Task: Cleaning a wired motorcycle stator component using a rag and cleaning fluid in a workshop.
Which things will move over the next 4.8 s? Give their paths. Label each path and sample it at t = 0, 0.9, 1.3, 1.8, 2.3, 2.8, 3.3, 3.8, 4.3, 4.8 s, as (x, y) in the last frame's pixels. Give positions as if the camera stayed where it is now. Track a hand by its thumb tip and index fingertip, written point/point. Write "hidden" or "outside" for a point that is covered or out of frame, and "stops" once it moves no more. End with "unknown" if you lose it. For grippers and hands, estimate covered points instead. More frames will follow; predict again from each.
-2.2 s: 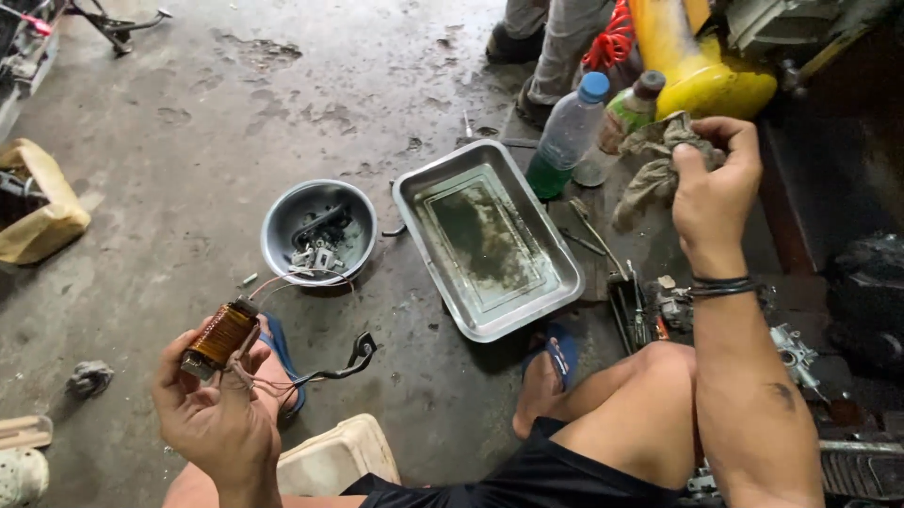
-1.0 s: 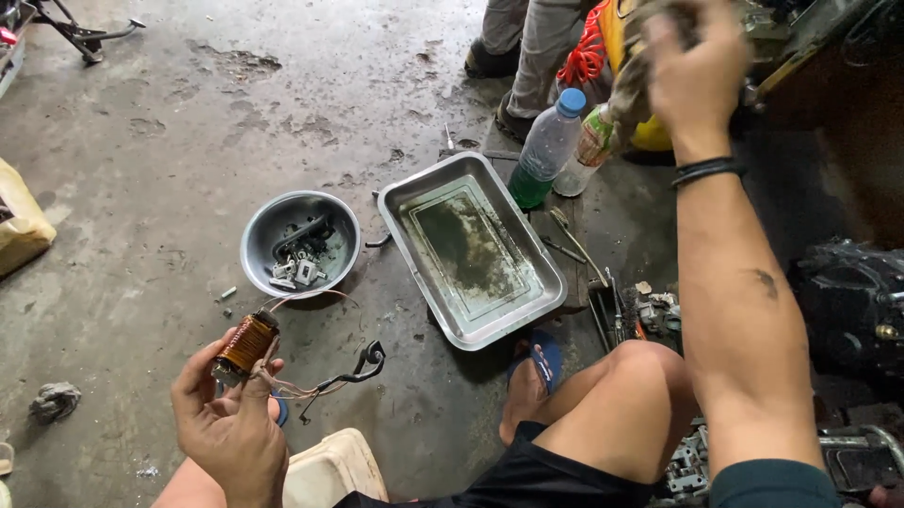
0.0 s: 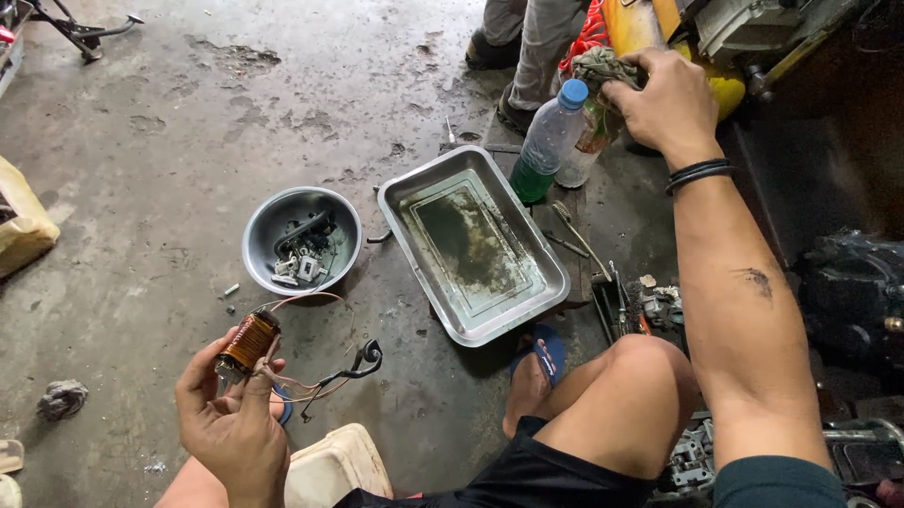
copper stator coil with wires: (249, 343) (266, 333) (271, 332) (329, 333) (359, 339) (360, 339) (362, 345) (361, 347) stops
dirty grey rag: (605, 75) (605, 109) stops
worn cream toothbrush: (578, 237) (580, 233) (595, 218) (403, 313) (404, 320) (402, 331) (412, 316) (411, 305) (404, 317) (389, 335)
left hand: (266, 369)/(217, 345) (280, 360)/(238, 330) (285, 360)/(241, 331) (319, 353)/(307, 312) (345, 350)/(349, 303) (347, 349)/(352, 305) (343, 352)/(352, 309) stops
right hand: (612, 87)/(627, 62) (582, 238)/(598, 232) (606, 226)/(619, 220) (406, 312)/(404, 304) (400, 312)/(413, 309) (398, 326)/(408, 319) (411, 310)/(421, 306) (414, 296)/(424, 295) (405, 310)/(413, 308) (383, 330)/(390, 325)

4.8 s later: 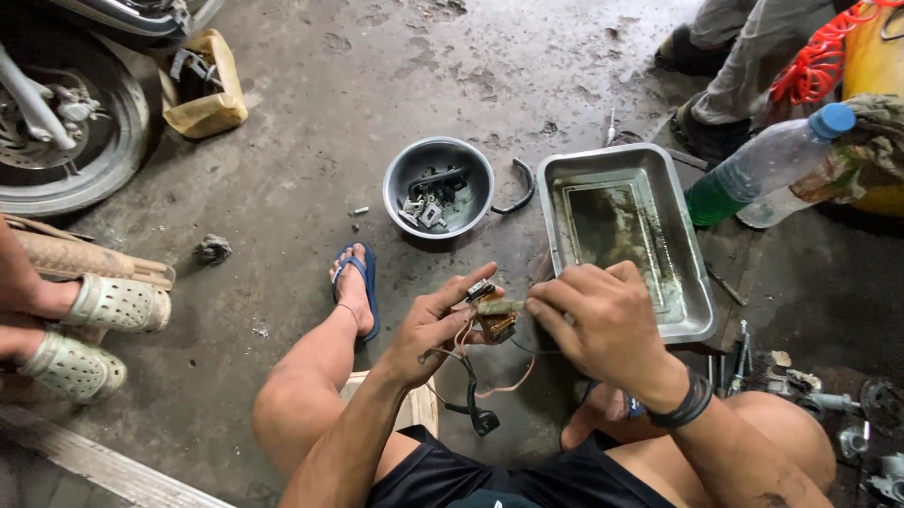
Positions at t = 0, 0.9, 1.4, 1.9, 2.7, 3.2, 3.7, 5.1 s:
copper stator coil with wires: (493, 313) (487, 310) (478, 300) (478, 294) (484, 299) (484, 297) (482, 297) (444, 279)
worn cream toothbrush: (524, 305) (552, 278) (541, 299) (522, 314) (527, 294) (523, 314) (516, 313) (544, 307)
left hand: (474, 309)/(488, 264) (472, 307)/(484, 263) (463, 296)/(472, 254) (461, 295)/(471, 249) (466, 289)/(480, 254) (472, 291)/(482, 257) (472, 292)/(483, 257) (454, 292)/(453, 247)
right hand: (527, 299)/(533, 296) (558, 272)/(569, 276) (552, 291)/(561, 291) (527, 305)/(539, 307) (533, 286)/(538, 283) (528, 306)/(540, 303) (525, 304)/(535, 302) (561, 300)/(539, 295)

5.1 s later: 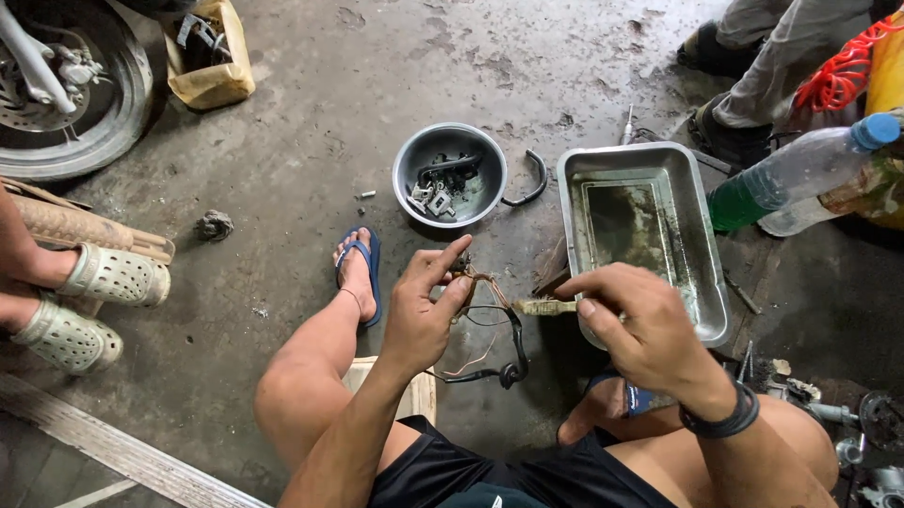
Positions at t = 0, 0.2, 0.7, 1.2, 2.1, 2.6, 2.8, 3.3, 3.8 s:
copper stator coil with wires: (460, 271) (458, 270) (451, 270) (448, 270) (439, 270) (440, 270) (442, 269) (453, 276) (459, 277)
worn cream toothbrush: (565, 306) (553, 331) (548, 328) (580, 305) (588, 326) (603, 283) (621, 271) (568, 295) (566, 286)
left hand: (470, 285)/(471, 238) (471, 283)/(472, 238) (461, 281)/(464, 240) (456, 281)/(460, 240) (450, 277)/(450, 237) (449, 275)/(448, 236) (450, 271)/(446, 232) (450, 263)/(446, 237) (448, 259)/(454, 241)
right hand: (584, 301)/(560, 294) (561, 323)/(565, 316) (555, 316)/(566, 313) (593, 296)/(600, 296) (602, 318)/(610, 318) (620, 287)/(618, 279) (596, 297)/(603, 282) (535, 330)/(542, 321) (586, 275)/(554, 304)

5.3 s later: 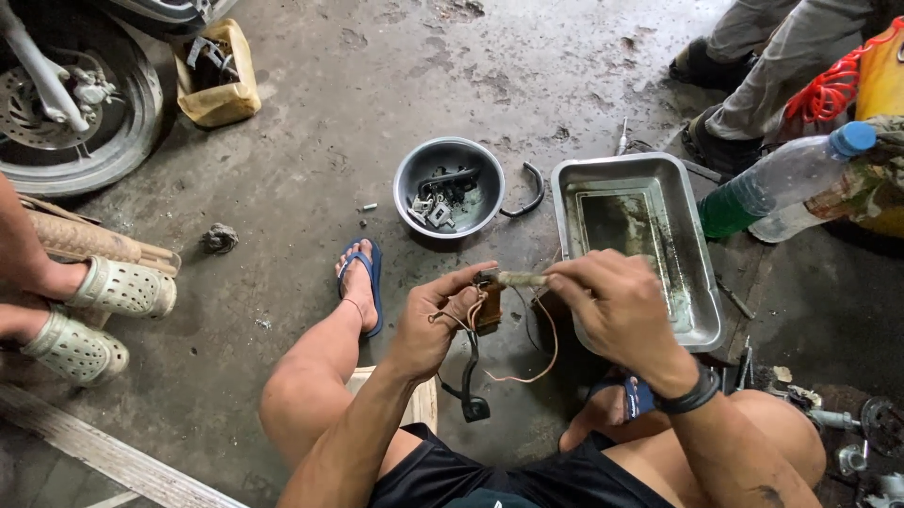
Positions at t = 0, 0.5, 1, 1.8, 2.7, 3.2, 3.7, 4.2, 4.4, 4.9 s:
copper stator coil with wires: (486, 302) (480, 306) (481, 310) (479, 309) (448, 288) (446, 287) (466, 297) (470, 310) (472, 310) (507, 342)
worn cream toothbrush: (545, 281) (536, 287) (573, 274) (545, 292) (492, 319) (500, 308) (785, 276) (783, 303) stops
blue-capped plastic bottle of green fluid: (780, 183) (780, 183) (780, 183) (780, 183) (780, 183) (780, 183) (780, 183) (780, 183) (787, 186) outside
left hand: (476, 288)/(489, 262) (483, 298)/(491, 269) (497, 327)/(487, 287) (501, 316)/(483, 286) (465, 269)/(442, 267) (460, 270)/(438, 264) (481, 282)/(474, 267) (485, 315)/(484, 282) (489, 317)/(490, 284) (520, 351)/(522, 333)
right hand: (553, 279)/(551, 277) (544, 280)/(540, 276) (584, 271)/(585, 269) (556, 285)/(559, 287) (507, 315)/(511, 312) (502, 312)/(504, 310) (776, 293)/(774, 285) (750, 240)/(785, 229) (727, 208)/(778, 198) (861, 206)/outside

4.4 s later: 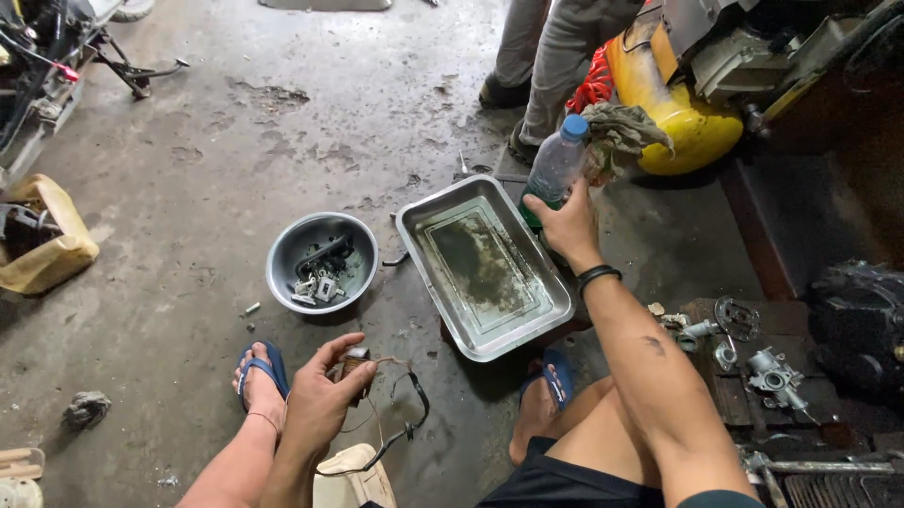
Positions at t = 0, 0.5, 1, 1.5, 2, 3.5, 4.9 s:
copper stator coil with wires: (353, 371) (391, 387) (457, 380) (489, 289) (491, 279) (495, 289) (495, 291)
blue-capped plastic bottle of green fluid: (554, 172) (619, 158) (672, 271) (610, 314) (602, 299) (584, 307) (578, 313)
left hand: (370, 370)/(363, 339) (403, 391)/(405, 371) (466, 405)/(462, 369) (502, 302)/(505, 286) (499, 293)/(503, 276) (502, 279)/(496, 274) (497, 279)/(486, 276)
right hand: (529, 200)/(561, 180) (591, 174)/(636, 152) (656, 298)/(671, 230) (626, 353)/(627, 285) (614, 330)/(626, 281) (603, 339)/(624, 293) (599, 343)/(616, 303)

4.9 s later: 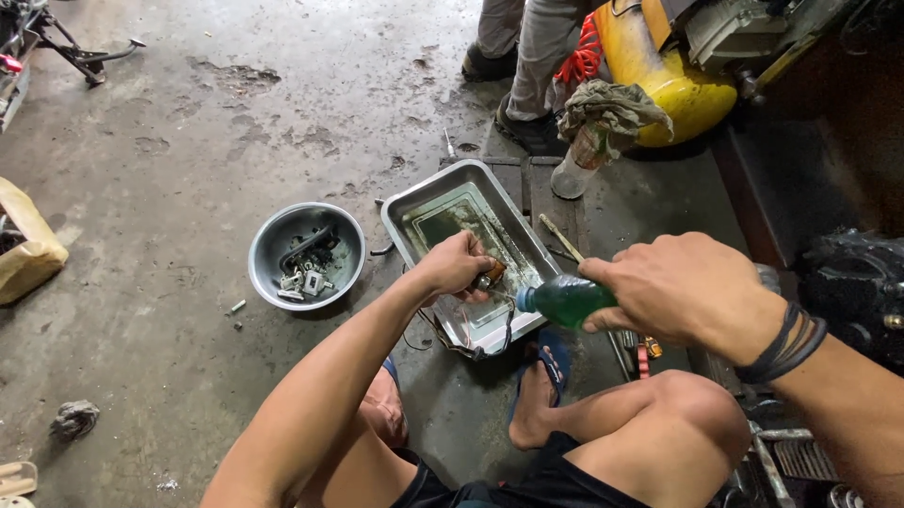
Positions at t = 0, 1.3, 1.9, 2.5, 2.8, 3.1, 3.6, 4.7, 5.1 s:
copper stator coil with wires: (487, 275) (485, 279) (483, 267) (468, 258) (463, 260) (469, 261) (470, 257) (473, 248) (475, 249)
blue-capped plastic bottle of green fluid: (576, 302) (579, 291) (579, 292) (589, 273) (615, 260) (597, 277) (588, 280) (568, 286) (585, 271)
left hand: (489, 263)/(477, 260) (493, 265)/(495, 269) (493, 276)/(487, 264) (482, 258)/(470, 264) (470, 243)/(482, 252) (468, 243)/(483, 249) (466, 241)/(485, 249) (473, 233)/(487, 247) (473, 234)/(485, 252)
right hand: (598, 330)/(614, 287) (603, 320)/(615, 273) (603, 321)/(619, 275) (603, 308)/(621, 245) (628, 292)/(649, 232) (614, 310)/(629, 253) (606, 312)/(629, 264) (591, 316)/(610, 270) (599, 300)/(625, 255)

